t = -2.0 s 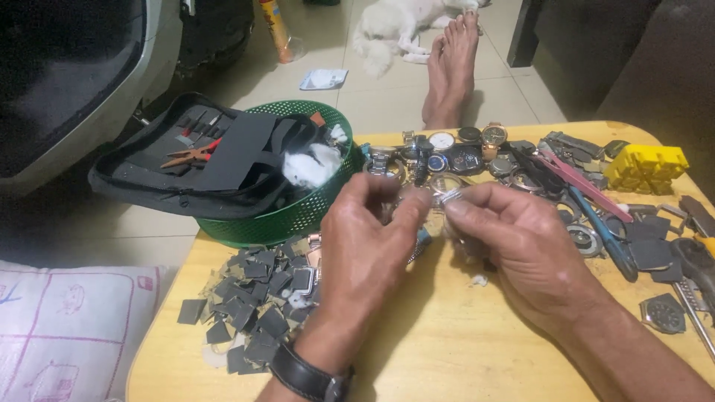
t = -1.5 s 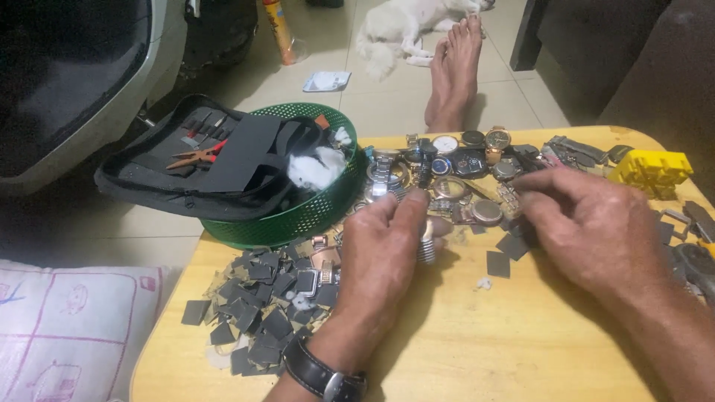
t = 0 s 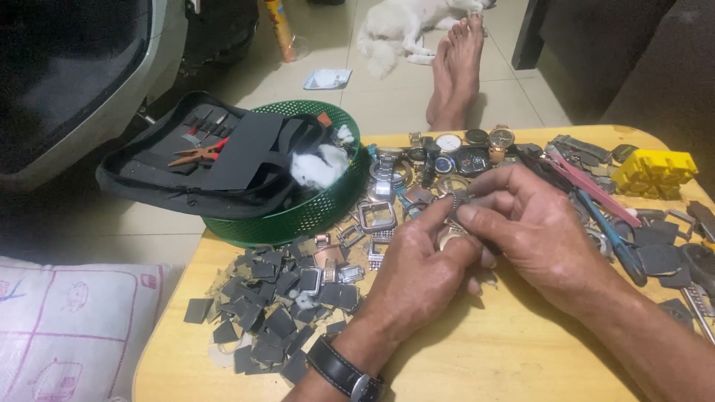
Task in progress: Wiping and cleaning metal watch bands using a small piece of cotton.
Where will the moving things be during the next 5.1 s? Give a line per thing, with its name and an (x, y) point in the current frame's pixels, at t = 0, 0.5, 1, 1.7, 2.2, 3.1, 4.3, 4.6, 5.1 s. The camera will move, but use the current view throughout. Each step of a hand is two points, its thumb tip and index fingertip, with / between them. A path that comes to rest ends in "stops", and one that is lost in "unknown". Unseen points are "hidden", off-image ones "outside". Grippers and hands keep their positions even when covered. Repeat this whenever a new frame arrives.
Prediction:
left hand: (477, 243)/(486, 214) (467, 253)/(481, 211) (470, 253)/(479, 209) (476, 260)/(476, 205) (464, 245)/(458, 201) (471, 242)/(451, 194) (471, 245)/(447, 194) stops
right hand: (471, 218)/(468, 189) (469, 233)/(466, 196) (467, 229)/(467, 194) (475, 219)/(472, 194) (469, 225)/(467, 190) (469, 219)/(460, 198) (465, 222)/(456, 202) (466, 220)/(458, 199) (473, 214)/(460, 196)

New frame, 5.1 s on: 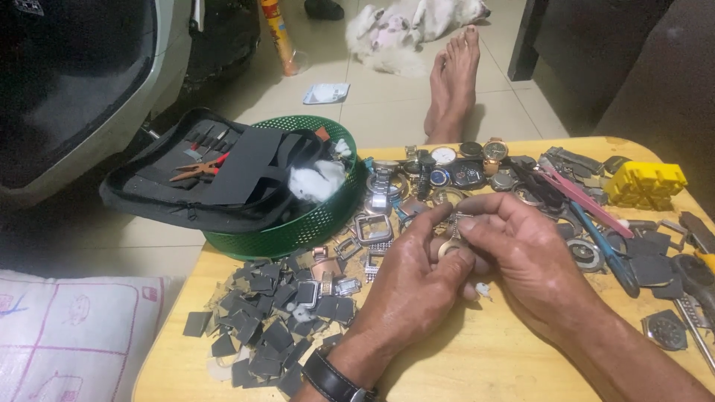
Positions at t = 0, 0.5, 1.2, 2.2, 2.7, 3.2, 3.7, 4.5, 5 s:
left hand: (463, 256)/(444, 207) (470, 257)/(450, 204) (467, 257)/(447, 205) (456, 250)/(450, 227) (467, 254)/(459, 218) (470, 255)/(462, 217) (463, 247)/(470, 244) (466, 251)/(477, 245) (458, 245)/(467, 233)
right hand: (470, 225)/(457, 207) (466, 231)/(459, 205) (466, 232)/(459, 206) (469, 235)/(467, 203) (473, 226)/(464, 211) (478, 220)/(473, 207) (479, 215)/(476, 207) (471, 226)/(462, 211) (469, 235)/(461, 199)

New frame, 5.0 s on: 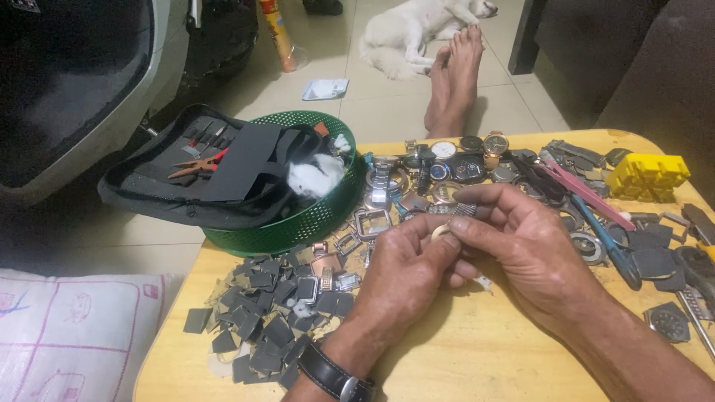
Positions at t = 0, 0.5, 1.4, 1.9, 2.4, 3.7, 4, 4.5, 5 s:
gold watch with silver metal band: (447, 227) (454, 237) (462, 238) (452, 235) (448, 229) (459, 238) stops
left hand: (456, 240)/(465, 229) (468, 250)/(480, 246) (472, 252)/(482, 253) (466, 251)/(476, 238) (460, 248)/(470, 232) (470, 253)/(479, 252) (470, 252)/(478, 245) (469, 252)/(478, 241) (470, 252)/(477, 250)
right hand: (467, 230)/(459, 194) (471, 221)/(464, 204) (478, 211)/(475, 200) (471, 223)/(471, 194) (465, 225)/(463, 194) (475, 213)/(472, 201) stops

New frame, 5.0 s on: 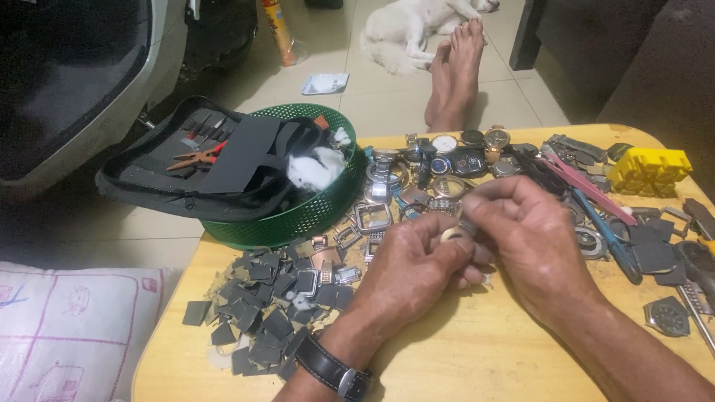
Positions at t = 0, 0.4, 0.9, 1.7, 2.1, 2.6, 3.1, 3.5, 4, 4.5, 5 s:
left hand: (470, 246)/(477, 244) (469, 246)/(476, 243) (463, 241)/(478, 242) (472, 248)/(485, 257) (457, 241)/(468, 227) (459, 239)/(470, 206) (463, 241)/(470, 211) (454, 233)/(459, 207) (464, 241)/(473, 206) (464, 251)/(469, 211) (468, 255)/(469, 219)
right hand: (476, 209)/(473, 194) (474, 209)/(468, 199) (473, 212)/(468, 196) (482, 203)/(477, 194) (486, 200)/(484, 192) (466, 208)/(460, 188) (478, 203)/(475, 186) (516, 190)/(522, 172) (472, 212)/(471, 197) (473, 214)/(478, 189) (484, 208)/(499, 177)

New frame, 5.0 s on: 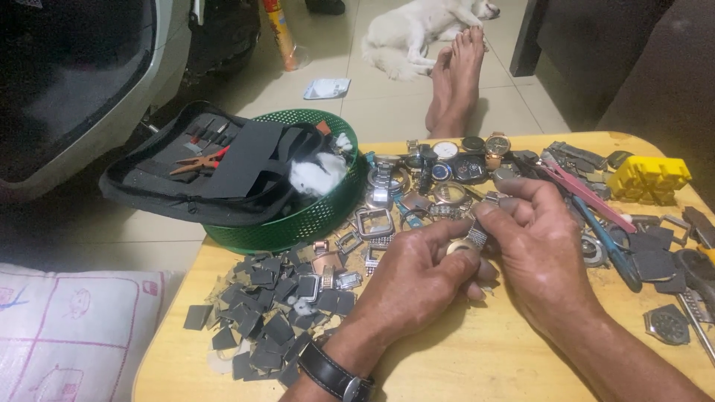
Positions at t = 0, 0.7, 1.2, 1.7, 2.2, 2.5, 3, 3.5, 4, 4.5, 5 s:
gold watch with silver metal band: (470, 239) (477, 239) (457, 226) (460, 239) (474, 242) (479, 244) (475, 235) (462, 227) (464, 241) (478, 243) (480, 247)
small dark sandpaper square: hidden (502, 233) hidden hidden hidden hidden (500, 229) (484, 216) hidden hidden hidden
left hand: (470, 260)/(471, 223) (482, 261)/(490, 251) (463, 242)/(466, 222) (471, 254)/(456, 207) (473, 261)/(469, 213) (477, 266)/(480, 241) (472, 258)/(484, 240) (463, 246)/(454, 214) (476, 261)/(464, 214) (482, 268)/(475, 214) (482, 273)/(488, 250)
right hand: (486, 213)/(501, 181) (500, 202)/(502, 185) (496, 199)/(493, 195) (473, 219)/(474, 190) (489, 209)/(495, 189) (496, 205)/(502, 188) (505, 198)/(498, 192) (495, 195)/(486, 212) (481, 214)/(486, 194) (488, 206)/(495, 196) (497, 205)/(504, 190)

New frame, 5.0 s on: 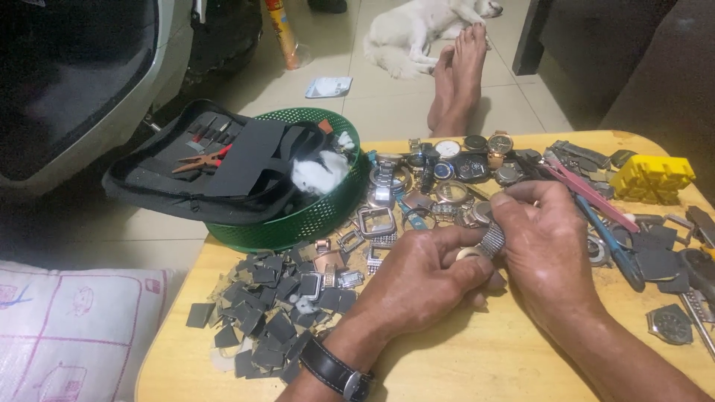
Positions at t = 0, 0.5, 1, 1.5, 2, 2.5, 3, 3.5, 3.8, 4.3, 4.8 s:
gold watch with silver metal band: (483, 246) (472, 237) (483, 241) (489, 247) (487, 244) (489, 245) (489, 245) (481, 239) (464, 237) (467, 241) (481, 243)
left hand: (485, 272)/(491, 249) (475, 259)/(470, 226) (479, 265)/(490, 247) (483, 269)/(492, 259) (485, 267)/(493, 255) (489, 268)/(494, 256) (482, 271)/(494, 267) (477, 260)/(487, 257) (472, 253)/(486, 232) (474, 263)/(468, 214) (479, 270)/(492, 254)
right hand: (500, 204)/(507, 189) (487, 212)/(489, 197) (505, 203)/(510, 189) (507, 198)/(514, 187) (508, 200)/(507, 188) (508, 200)/(515, 187) (508, 204)/(524, 184) (504, 205)/(508, 193) (488, 208)/(489, 199) (479, 216)/(482, 190) (496, 205)/(507, 185)

